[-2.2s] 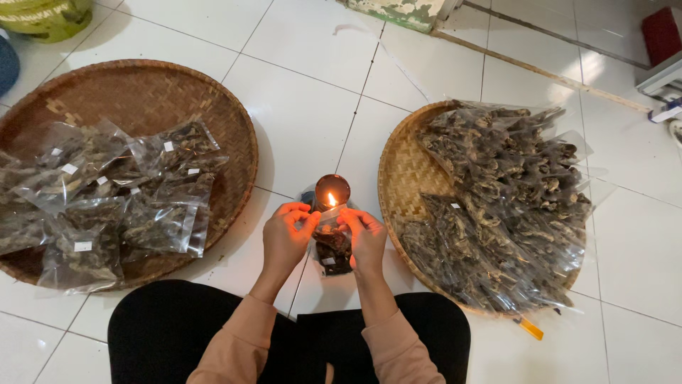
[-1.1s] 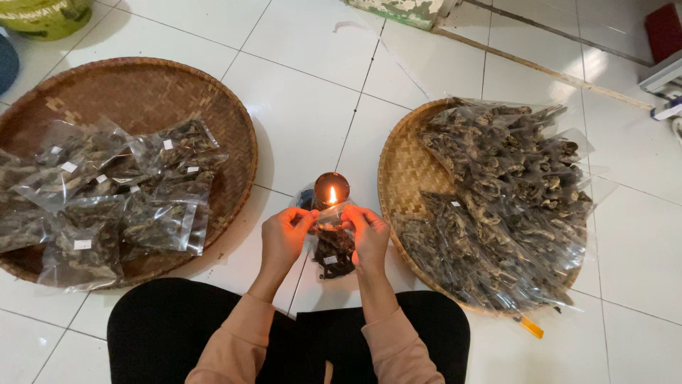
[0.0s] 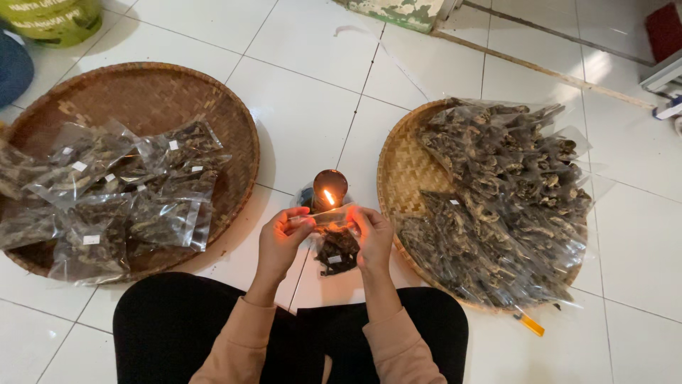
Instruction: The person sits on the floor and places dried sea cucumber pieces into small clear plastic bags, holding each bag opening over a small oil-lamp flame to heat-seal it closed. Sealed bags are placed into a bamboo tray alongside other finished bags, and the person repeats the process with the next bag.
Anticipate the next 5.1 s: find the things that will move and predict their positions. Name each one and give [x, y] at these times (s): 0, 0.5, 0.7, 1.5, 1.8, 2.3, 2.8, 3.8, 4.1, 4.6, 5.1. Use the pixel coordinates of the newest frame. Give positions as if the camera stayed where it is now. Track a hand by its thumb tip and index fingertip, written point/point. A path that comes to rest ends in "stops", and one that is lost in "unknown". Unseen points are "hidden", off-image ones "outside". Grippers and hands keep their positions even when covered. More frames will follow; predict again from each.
clear bag of dried sea cucumber: [337, 246] [347, 256] [344, 257] [344, 242] [341, 237] [341, 234] [345, 234] [349, 232] [357, 237] [362, 248] [356, 244]
left hand: [312, 222]/[308, 210] [321, 237]/[319, 227] [319, 235]/[315, 231] [330, 215]/[331, 216] [322, 212]/[325, 212] [320, 210]/[320, 210] [323, 209]/[323, 210] [322, 209]/[323, 206] [325, 225]/[311, 207] [326, 236]/[330, 224] [325, 221]/[324, 222]
right hand: [358, 210]/[354, 210] [369, 224]/[365, 222] [366, 224]/[362, 222] [360, 209]/[358, 208] [356, 203]/[354, 202] [357, 199]/[354, 199] [362, 199]/[360, 199] [366, 197]/[365, 198] [377, 208]/[374, 206] [384, 217]/[380, 214] [374, 207]/[372, 206]

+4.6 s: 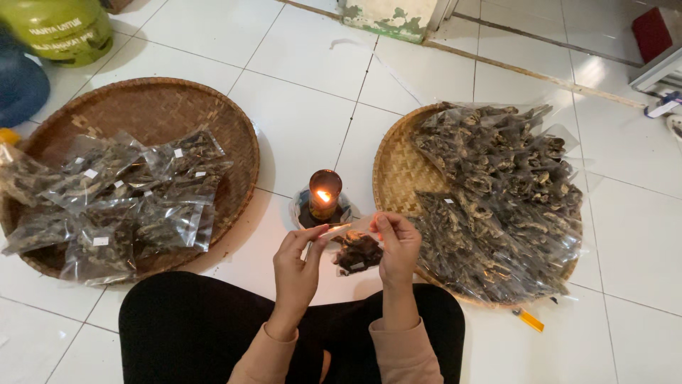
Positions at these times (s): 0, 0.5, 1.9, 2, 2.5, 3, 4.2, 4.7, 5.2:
clear bag of dried sea cucumber: [358, 250] [354, 248] [349, 236] [350, 235] [355, 233] [358, 231] [358, 231] [348, 235] [354, 233]
left hand: [321, 238]/[325, 226] [322, 225]/[320, 226] [316, 217]/[316, 216] [317, 217]/[317, 216] [322, 216]/[322, 214] [326, 213]/[328, 213] [324, 214]/[327, 214] [310, 218]/[313, 216] [319, 214]/[322, 214]
right hand: [381, 218]/[377, 215] [371, 210]/[369, 209] [371, 200]/[370, 201] [372, 201]/[371, 201] [378, 200]/[377, 200] [384, 200]/[383, 200] [383, 200]/[381, 200] [368, 201]/[366, 202] [378, 200]/[377, 200]

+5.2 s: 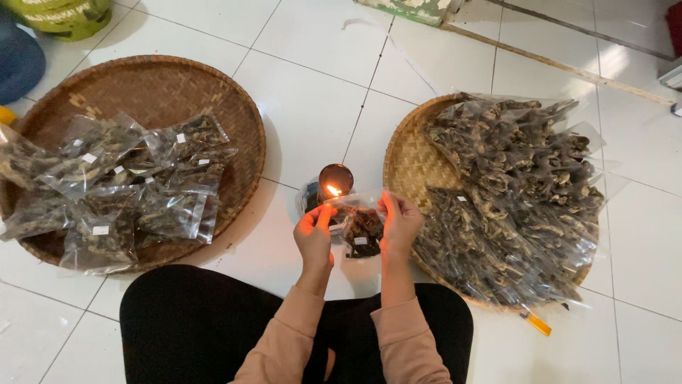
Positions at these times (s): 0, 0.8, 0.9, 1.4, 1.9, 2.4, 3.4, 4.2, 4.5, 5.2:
clear bag of dried sea cucumber: [361, 227] [359, 227] [358, 227] [347, 232] [308, 239] [317, 261] [322, 276] [355, 287] [371, 281] [357, 249]
left hand: [326, 207]/[329, 206] [322, 207]/[326, 204] [320, 208]/[323, 205] [307, 213]/[308, 212] [267, 221]/[269, 220] [292, 251]/[289, 253] [294, 261]/[291, 260] [342, 277]/[338, 271] [350, 267]/[348, 263] [328, 209]/[333, 212]
right hand: [388, 194]/[387, 194] [384, 193]/[382, 193] [383, 195]/[380, 194] [367, 197]/[365, 196] [334, 213]/[331, 212] [313, 289]/[354, 238] [343, 278]/[351, 259] [385, 258]/[387, 264] [402, 248]/[399, 256] [375, 203]/[368, 205]

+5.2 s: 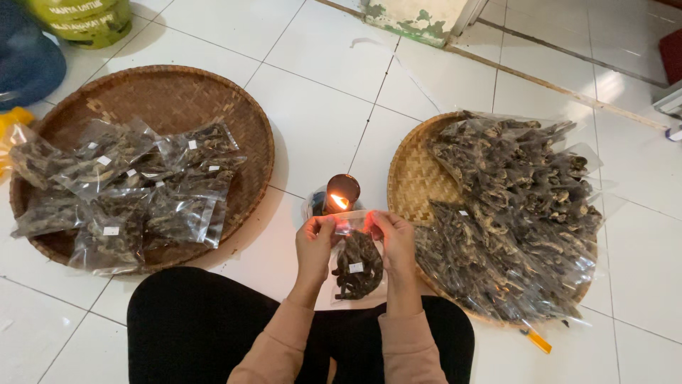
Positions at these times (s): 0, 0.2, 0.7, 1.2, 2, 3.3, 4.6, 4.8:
clear bag of dried sea cucumber: [357, 259] [357, 258] [357, 253] [358, 252] [348, 274] [158, 153] stops
clear bag of dried sea cucumber: [467, 239] [467, 239] [467, 239] [467, 239] [467, 239] [464, 241] [422, 287] [412, 340]
left hand: [330, 219]/[336, 222] [330, 218]/[334, 218] [331, 214]/[336, 216] [329, 212]/[335, 215] [327, 259]/[330, 263] [112, 194]/[99, 178] [409, 347]/[389, 250] [388, 361]/[416, 289]
right hand: [376, 214]/[370, 216] [374, 212]/[368, 214] [374, 208]/[371, 211] [373, 205]/[370, 208] [381, 269]/[397, 232] [458, 258]/[477, 249] [460, 289]/[459, 286] [422, 310]/[419, 310]

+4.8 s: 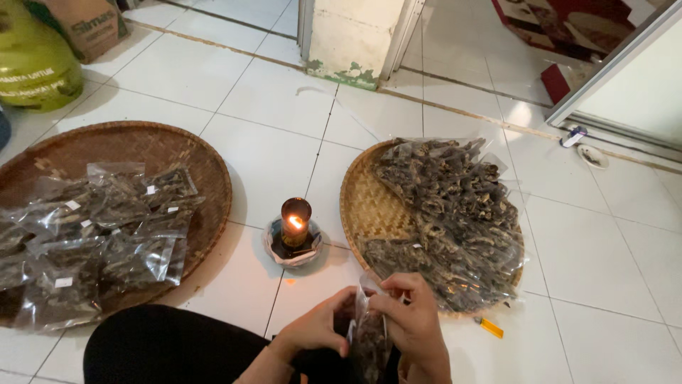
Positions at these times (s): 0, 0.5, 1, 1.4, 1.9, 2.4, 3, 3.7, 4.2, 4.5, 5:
clear bag of dried sea cucumber: [369, 329] [358, 310] [358, 309] [370, 306] [363, 301] [361, 305] [361, 303] [364, 314] [356, 308] [359, 308] [362, 311]
left hand: [351, 354]/[372, 290] [365, 319]/[363, 287] [336, 274]/[346, 278] [368, 340]/[355, 261] [332, 281]/[329, 263] [331, 289]/[338, 270] [328, 287]/[329, 266] [333, 300]/[339, 277] [335, 300]/[340, 276] [327, 298]/[338, 268] [338, 306]/[352, 275]
right hand: [375, 303]/[371, 300] [394, 302]/[387, 263] [395, 281]/[377, 275] [420, 287]/[401, 279] [386, 322]/[391, 305] [380, 292]/[380, 281] [383, 331]/[388, 305] [393, 324]/[389, 301] [375, 317]/[369, 301] [388, 317]/[380, 303] [388, 316]/[379, 302]

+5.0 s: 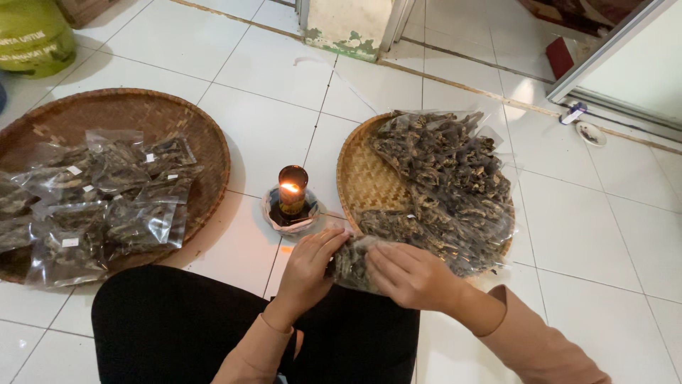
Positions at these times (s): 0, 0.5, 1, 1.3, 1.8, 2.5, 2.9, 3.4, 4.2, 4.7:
clear bag of dried sea cucumber: [353, 263] [340, 246] [360, 258] [364, 269] [363, 272] [381, 256] [371, 250] [362, 258] [362, 266] [355, 269]
left hand: [332, 263]/[344, 233] [348, 277]/[343, 233] [363, 296]/[359, 257] [371, 296]/[354, 241] [343, 244]/[347, 245] [362, 269]/[361, 227] [364, 271]/[353, 221] [369, 286]/[359, 237] [365, 271]/[357, 240] [328, 236]/[322, 217]
right hand: [378, 270]/[369, 257] [419, 262]/[435, 224] [421, 278]/[431, 237] [392, 244]/[388, 241] [408, 246]/[409, 234] [404, 260]/[387, 253] [390, 257]/[397, 244] [393, 258]/[391, 256] [399, 239]/[392, 235] [402, 238]/[405, 226]

